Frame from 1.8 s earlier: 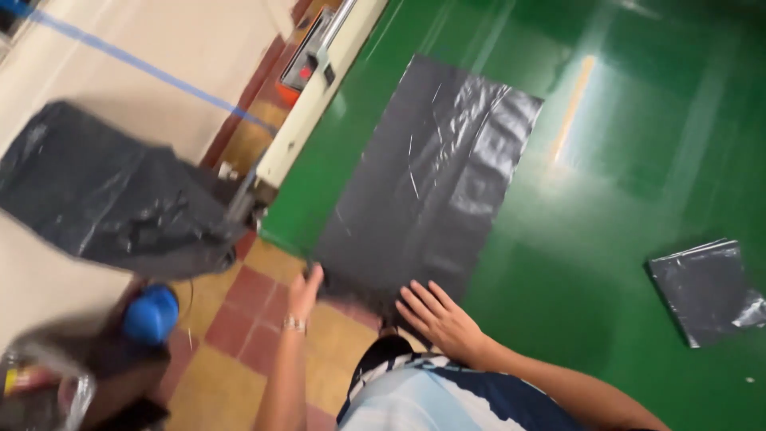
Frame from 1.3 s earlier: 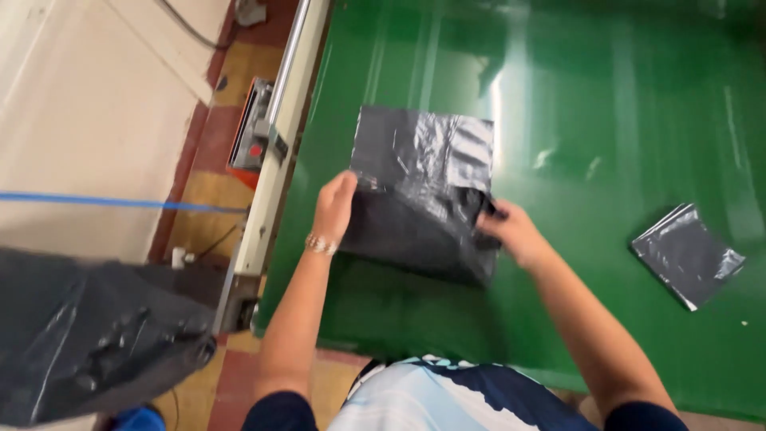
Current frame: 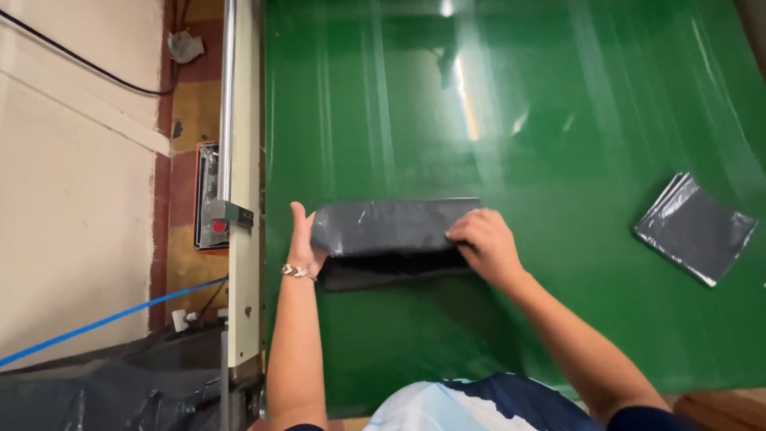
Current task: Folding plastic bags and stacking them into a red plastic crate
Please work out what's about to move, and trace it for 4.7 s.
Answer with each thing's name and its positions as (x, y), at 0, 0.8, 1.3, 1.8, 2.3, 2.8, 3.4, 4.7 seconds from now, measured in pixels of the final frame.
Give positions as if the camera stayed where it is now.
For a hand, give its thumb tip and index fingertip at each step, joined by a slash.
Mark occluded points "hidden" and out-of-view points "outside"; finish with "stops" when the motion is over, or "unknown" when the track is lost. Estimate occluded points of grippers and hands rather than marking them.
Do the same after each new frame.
black plastic bag: (395, 239) (403, 248) (438, 268) (446, 262) (642, 264) (679, 231) outside outside
folded black plastic bag: (695, 229) (695, 229) (695, 229) (695, 229) (695, 229) (734, 236) hidden hidden
left hand: (293, 204)/(335, 205) (356, 288)/(348, 293) (400, 236)/(412, 275) (426, 247)/(413, 239) (632, 253)/(612, 246) (676, 209)/(652, 203) outside outside
right hand: (457, 242)/(450, 238) (430, 295)/(418, 267) (444, 318)/(437, 320) (457, 272)/(452, 271) (665, 287)/(705, 264) (713, 250)/(750, 225) outside outside

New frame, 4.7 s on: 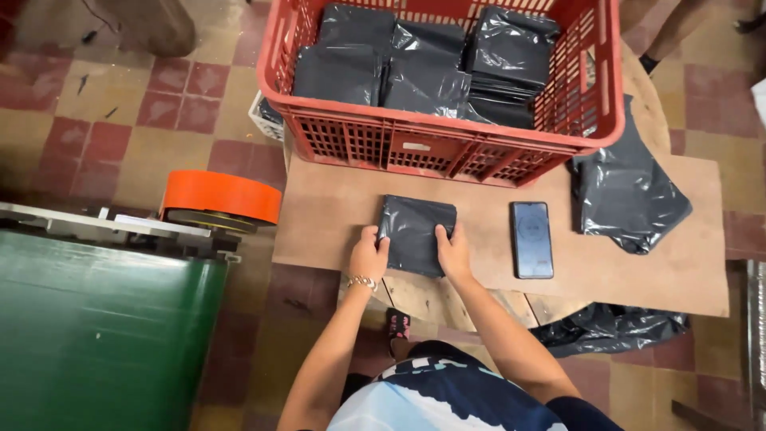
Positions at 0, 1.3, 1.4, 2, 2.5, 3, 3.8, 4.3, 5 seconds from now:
left hand: (386, 239)/(377, 231) (358, 299)/(343, 275) (339, 336)/(323, 313) outside outside outside outside outside outside
right hand: (440, 224)/(446, 220) (444, 261)/(454, 260) (413, 280)/(423, 275) outside outside outside (196, 409)/(116, 399) (167, 397)/(119, 372) (155, 350)/(166, 320)

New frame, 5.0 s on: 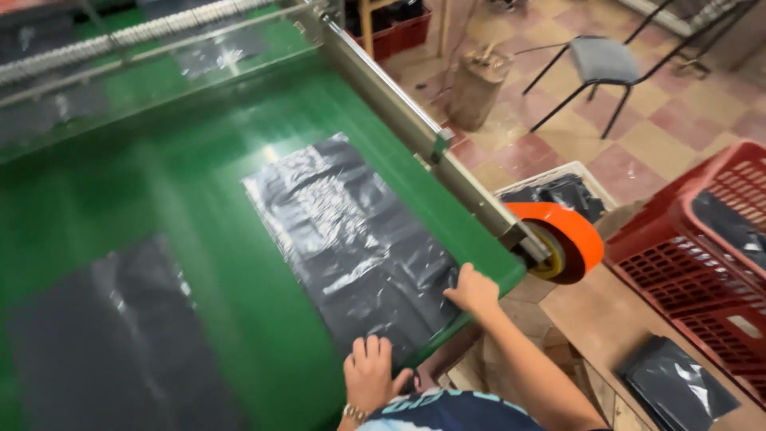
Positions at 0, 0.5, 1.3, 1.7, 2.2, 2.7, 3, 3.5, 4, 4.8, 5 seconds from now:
black plastic bag: (353, 245) (353, 247) (351, 249) (352, 243) (344, 255) (354, 266) (367, 264) (388, 260) stops
black plastic bag: (120, 347) (120, 347) (120, 347) (120, 347) (120, 347) (120, 347) (120, 347) (120, 347) (120, 347) (46, 410) (86, 357)
left hand: (409, 376)/(382, 350) (399, 362)/(379, 350) (285, 226)/(278, 224) (297, 224)/(280, 221) (259, 271)/(302, 262) (340, 336)/(319, 318) (357, 330)/(347, 333) (366, 253)/(346, 263) (339, 358)/(313, 345) outside outside
right hand: (445, 292)/(465, 281) (446, 272)/(453, 268) (379, 165)/(373, 191) (354, 201)/(355, 182) (397, 246)/(391, 246) (407, 267)/(404, 265) (370, 323)/(348, 303) (410, 276)/(404, 275) (367, 329)/(359, 311) outside (151, 303)/(151, 295)

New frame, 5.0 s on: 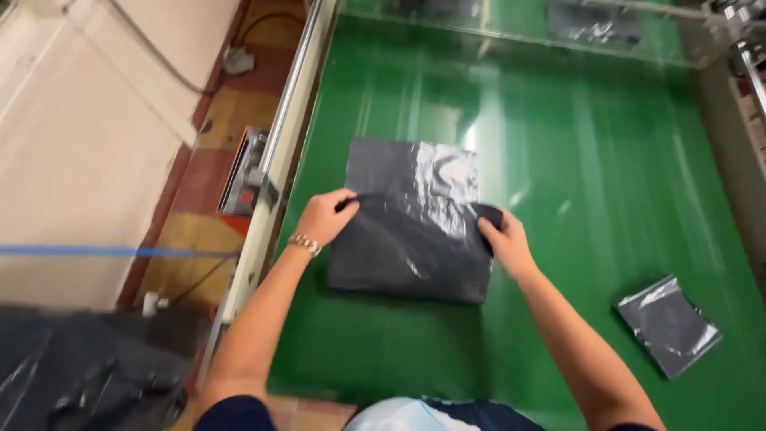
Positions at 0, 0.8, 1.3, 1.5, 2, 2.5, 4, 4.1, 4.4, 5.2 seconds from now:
black plastic bag: (668, 326) (668, 326) (668, 326) (668, 326) (668, 326) (668, 326) (695, 343) hidden hidden hidden
black plastic bag: (413, 224) (411, 209) (401, 232) (403, 230) (416, 252) (447, 267) (672, 332) (695, 343) outside outside
left hand: (357, 208)/(357, 199) (378, 169)/(397, 184) (348, 216)/(329, 198) (356, 265)/(350, 237) (379, 300)/(375, 297) (425, 244)/(417, 249) (649, 301)/(639, 283) (670, 315)/(667, 299) outside outside
right hand: (478, 219)/(479, 212) (446, 161)/(448, 150) (448, 258)/(443, 253) (445, 258)/(446, 255) (389, 298)/(386, 280) (455, 290)/(447, 283) (702, 351)/(718, 344) (723, 367)/(754, 360) outside outside

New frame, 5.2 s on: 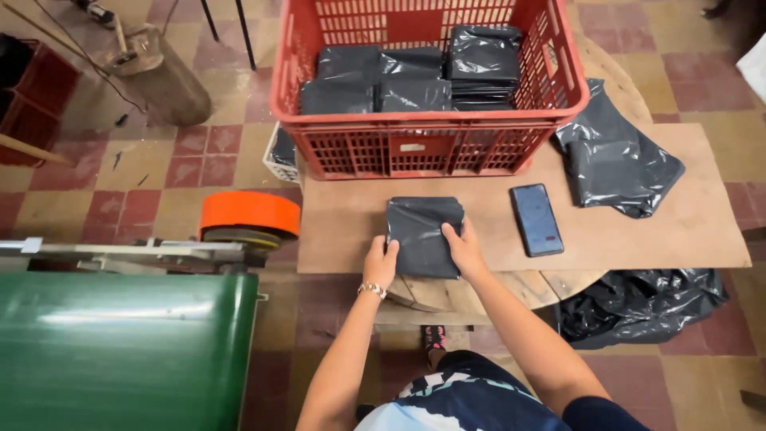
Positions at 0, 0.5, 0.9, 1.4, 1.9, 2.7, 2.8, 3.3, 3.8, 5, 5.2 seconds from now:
stack of folded black bags: (424, 239) (424, 239) (424, 239) (424, 231) (426, 239) (488, 92) (486, 95) (489, 102) (491, 96) hidden hidden
black plastic bag: (424, 236) (429, 217) (429, 217) hidden hidden hidden hidden hidden hidden hidden hidden
left hand: (395, 240)/(390, 239) (436, 217)/(413, 191) (440, 214)/(415, 191) (415, 207)/(381, 210) (410, 220)/(396, 207) (350, 238)/(361, 236) (345, 248)/(353, 246) (348, 268)/(352, 265) (337, 276)/(345, 274) outside outside
right hand: (445, 221)/(454, 209) (447, 211)/(455, 215) (445, 212)/(456, 213) (436, 209)/(443, 217) (444, 219)/(441, 209) (490, 71)/(516, 78) (487, 73)/(505, 81) (490, 98)/(499, 108) (497, 98)/(533, 82) outside outside

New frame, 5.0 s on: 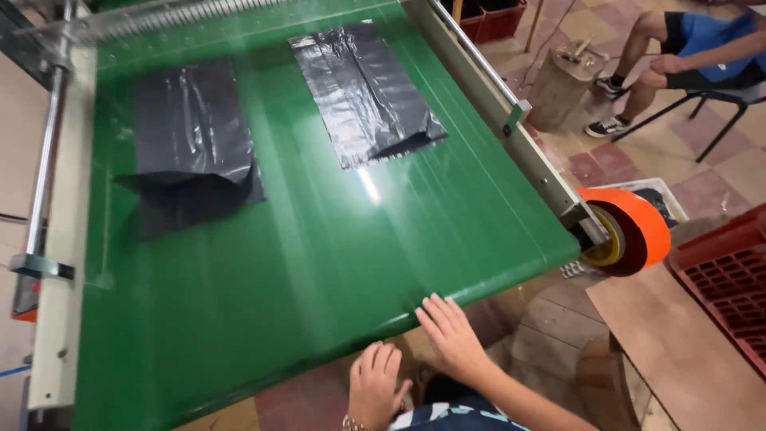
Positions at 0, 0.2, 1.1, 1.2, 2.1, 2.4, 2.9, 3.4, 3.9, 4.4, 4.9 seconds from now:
black plastic bag: (365, 93) (365, 93) (424, 98) (424, 79) (392, 119) (399, 105) (401, 134) (400, 156) (421, 173) (433, 184) (414, 195)
black plastic bag: (194, 146) (194, 146) (194, 146) (194, 146) (194, 146) (194, 146) (194, 146) (194, 146) (194, 146) (194, 146) (176, 209)
left hand: (410, 385)/(397, 350) (415, 356)/(402, 315) (411, 308)/(421, 298) (416, 292)/(413, 285) (355, 153)/(340, 148) (331, 163)/(366, 171) (357, 208)/(333, 189) (380, 224)/(356, 193) (424, 231)/(416, 242) (408, 190)/(397, 193) (223, 322)/(207, 305)
right hand: (419, 349)/(418, 312) (427, 323)/(430, 275) (508, 273)/(498, 268) (516, 267)/(509, 263) (402, 149)/(408, 135) (429, 157)/(425, 144) (445, 210)/(443, 196) (432, 181)/(442, 152) (409, 256)/(405, 247) (459, 214)/(456, 219) (370, 280)/(363, 257)

